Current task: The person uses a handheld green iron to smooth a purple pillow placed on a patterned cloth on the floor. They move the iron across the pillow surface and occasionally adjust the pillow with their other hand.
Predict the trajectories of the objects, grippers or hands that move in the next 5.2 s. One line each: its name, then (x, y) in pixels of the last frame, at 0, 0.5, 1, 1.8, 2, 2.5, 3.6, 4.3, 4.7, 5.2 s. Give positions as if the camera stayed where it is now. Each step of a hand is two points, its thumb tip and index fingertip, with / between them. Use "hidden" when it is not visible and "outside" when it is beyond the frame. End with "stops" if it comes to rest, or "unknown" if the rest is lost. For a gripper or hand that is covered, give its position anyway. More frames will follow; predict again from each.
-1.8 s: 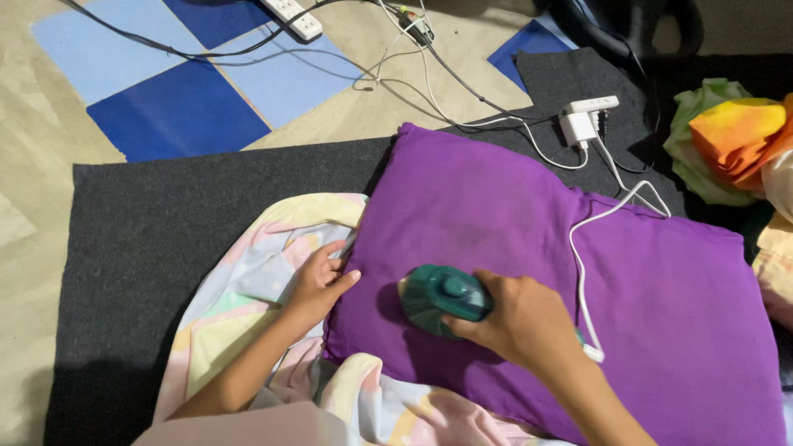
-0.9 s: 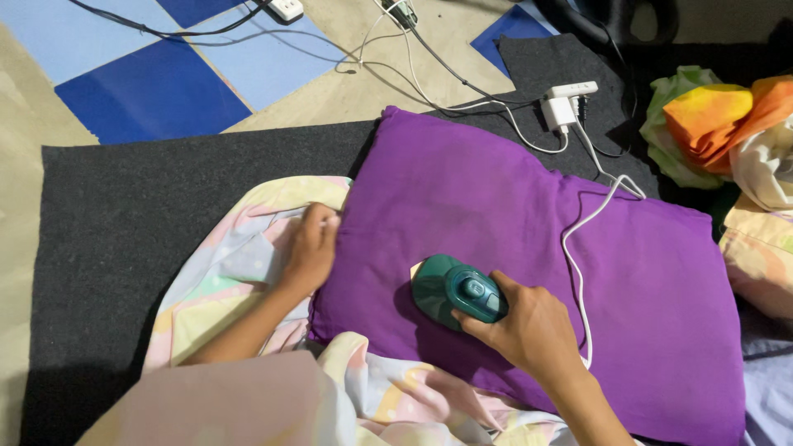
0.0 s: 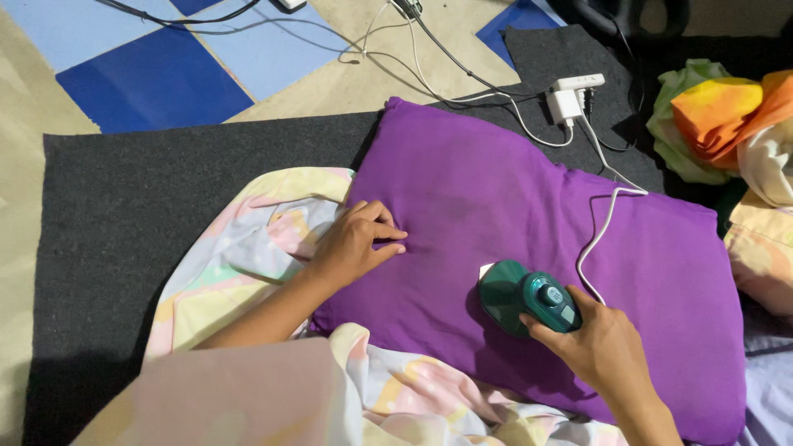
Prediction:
green handheld iron with white cord: (545, 304) (513, 305) (511, 303) (382, 229) (361, 215) (413, 277) (294, 210) (326, 232) (354, 193) (371, 144)
left hand: (400, 252)/(403, 237) (394, 240)/(388, 236) (324, 220)/(322, 228) (295, 225)/(303, 218) (285, 217)/(298, 212) (287, 216)/(296, 212) (311, 219)/(312, 212) (337, 226)/(333, 228) (371, 189)/(357, 192) (388, 136)/(374, 143)
right hand: (522, 318)/(562, 295) (497, 325)/(537, 291) (495, 323)/(531, 303) (369, 245)/(400, 217) (349, 227)/(383, 202) (402, 296)/(430, 264) (365, 319)/(386, 259) (550, 290)/(578, 263) (543, 277)/(581, 254) (523, 271)/(562, 241)

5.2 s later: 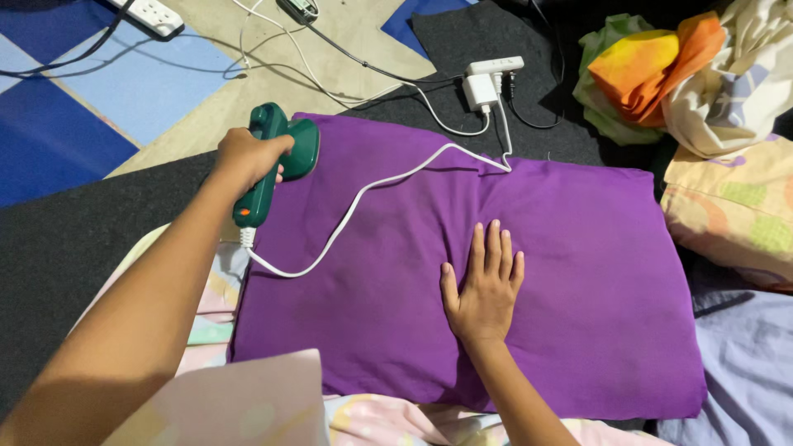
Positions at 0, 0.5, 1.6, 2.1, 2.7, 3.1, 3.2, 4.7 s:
green handheld iron with white cord: (273, 159) (269, 165) (259, 223) (271, 159) (278, 221) (310, 196) (314, 184) (285, 157)
left hand: (287, 147)/(277, 156) (290, 158)/(278, 169) (276, 220)/(264, 224) (284, 150)/(275, 159) (287, 220)/(283, 216) (331, 196)/(303, 188) (334, 184)/(302, 170) (302, 149)/(280, 153)

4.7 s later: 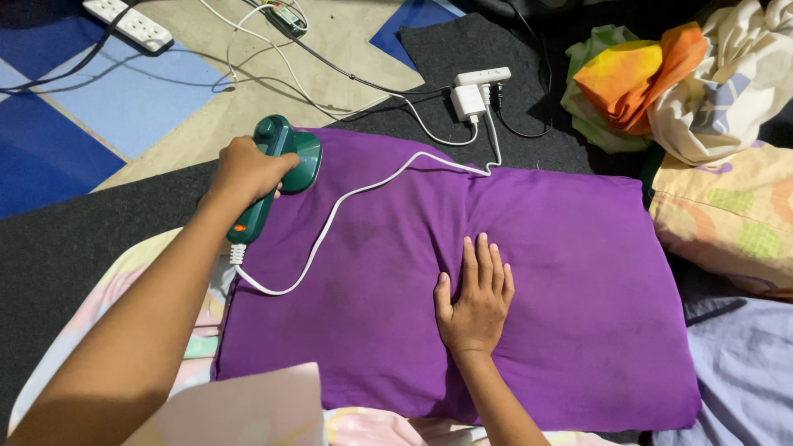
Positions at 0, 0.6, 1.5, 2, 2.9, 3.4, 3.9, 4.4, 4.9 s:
green handheld iron with white cord: (274, 168) (272, 224) (355, 192) (305, 178) (359, 246) (335, 240) (351, 228) (341, 260) (288, 314)
left hand: (291, 161)/(269, 164) (287, 226)/(279, 221) (365, 203)/(336, 177) (326, 181)/(293, 174) (364, 271)/(369, 230) (334, 270)/(343, 229) (349, 249)/(351, 217) (323, 283)/(336, 252) (275, 330)/(293, 301)
right hand: (445, 276)/(470, 239) (443, 274)/(469, 239) (440, 273)/(468, 237) (517, 256)/(549, 225) (522, 258)/(555, 227) (525, 257)/(555, 227) stops

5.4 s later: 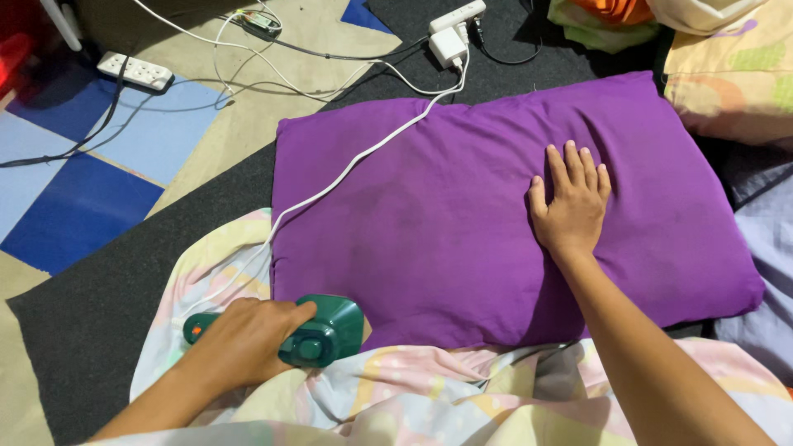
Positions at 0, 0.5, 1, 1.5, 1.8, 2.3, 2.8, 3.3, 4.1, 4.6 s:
green handheld iron with white cord: (297, 331) (365, 330) (391, 333) (343, 330) (387, 330) (358, 328) (376, 317) (448, 332) (472, 335) (405, 340)
left hand: (310, 364)/(312, 314) (372, 360)/(369, 311) (404, 367)/(393, 327) (358, 364)/(351, 316) (396, 366)/(393, 318) (368, 366)/(358, 313) (400, 365)/(385, 304) (464, 369)/(455, 329) (481, 365)/(481, 330) (425, 371)/(406, 333)
right hand: (538, 180)/(553, 148) (541, 180)/(555, 147) (541, 182)/(552, 150) (542, 183)/(555, 151) (543, 183)/(555, 151) (559, 238)/(570, 194) stops

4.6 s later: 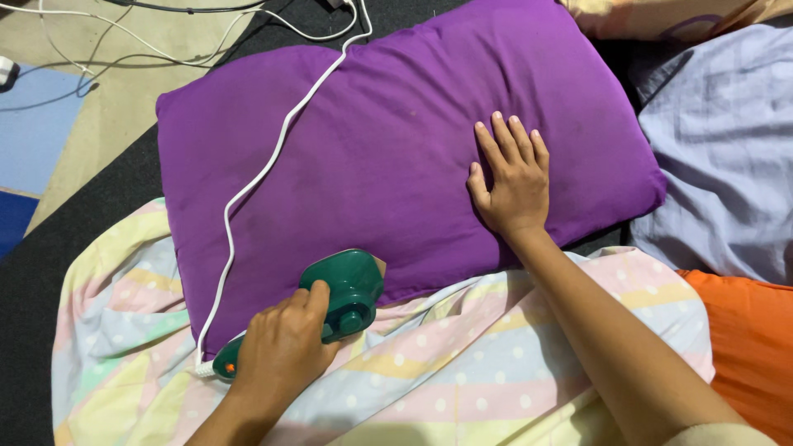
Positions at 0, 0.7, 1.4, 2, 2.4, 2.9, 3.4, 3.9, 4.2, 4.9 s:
green handheld iron with white cord: (325, 302) (309, 307) (355, 294) (378, 309) (336, 313) (351, 307) (327, 239) (339, 227) (289, 205) (349, 238)
left hand: (352, 329)/(323, 295) (334, 336)/(310, 295) (366, 320)/(360, 284) (383, 337)/(383, 303) (349, 339)/(342, 305) (356, 331)/(351, 302) (345, 257)/(313, 234) (348, 248)/(322, 223) (302, 225)/(272, 196) (358, 260)/(342, 225)

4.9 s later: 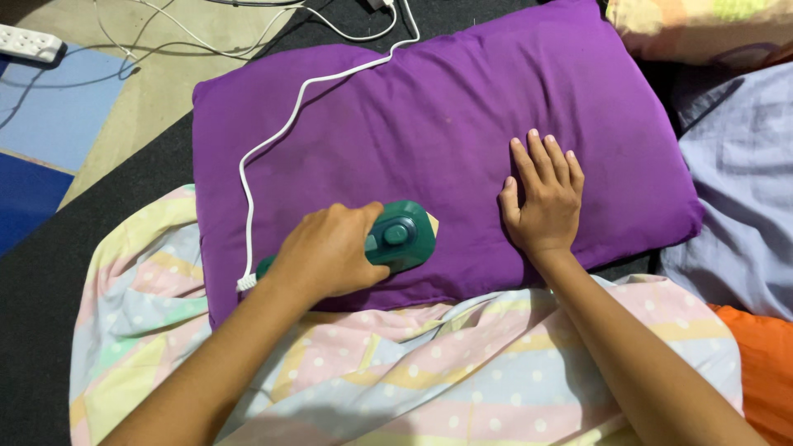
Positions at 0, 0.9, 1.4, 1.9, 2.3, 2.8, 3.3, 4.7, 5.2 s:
green handheld iron with white cord: (378, 243) (394, 219) (406, 209) (395, 130) (444, 203) (443, 195) (576, 87) (493, 128) (527, 151)
left hand: (385, 266)/(372, 229) (394, 239)/(388, 202) (414, 227)/(396, 195) (409, 143)/(376, 121) (452, 217)/(432, 190) (451, 224)/(437, 158) (290, 208)/(261, 181) (313, 178)/(265, 145) (315, 180)/(268, 144)
right hand: (511, 180)/(516, 141) (511, 180)/(513, 145) (501, 186)/(513, 167) (516, 186)/(519, 167) (535, 174)/(544, 137) (467, 206)/(453, 217) (562, 76)/(615, 51) (475, 133)/(512, 102) (514, 159)/(555, 125)

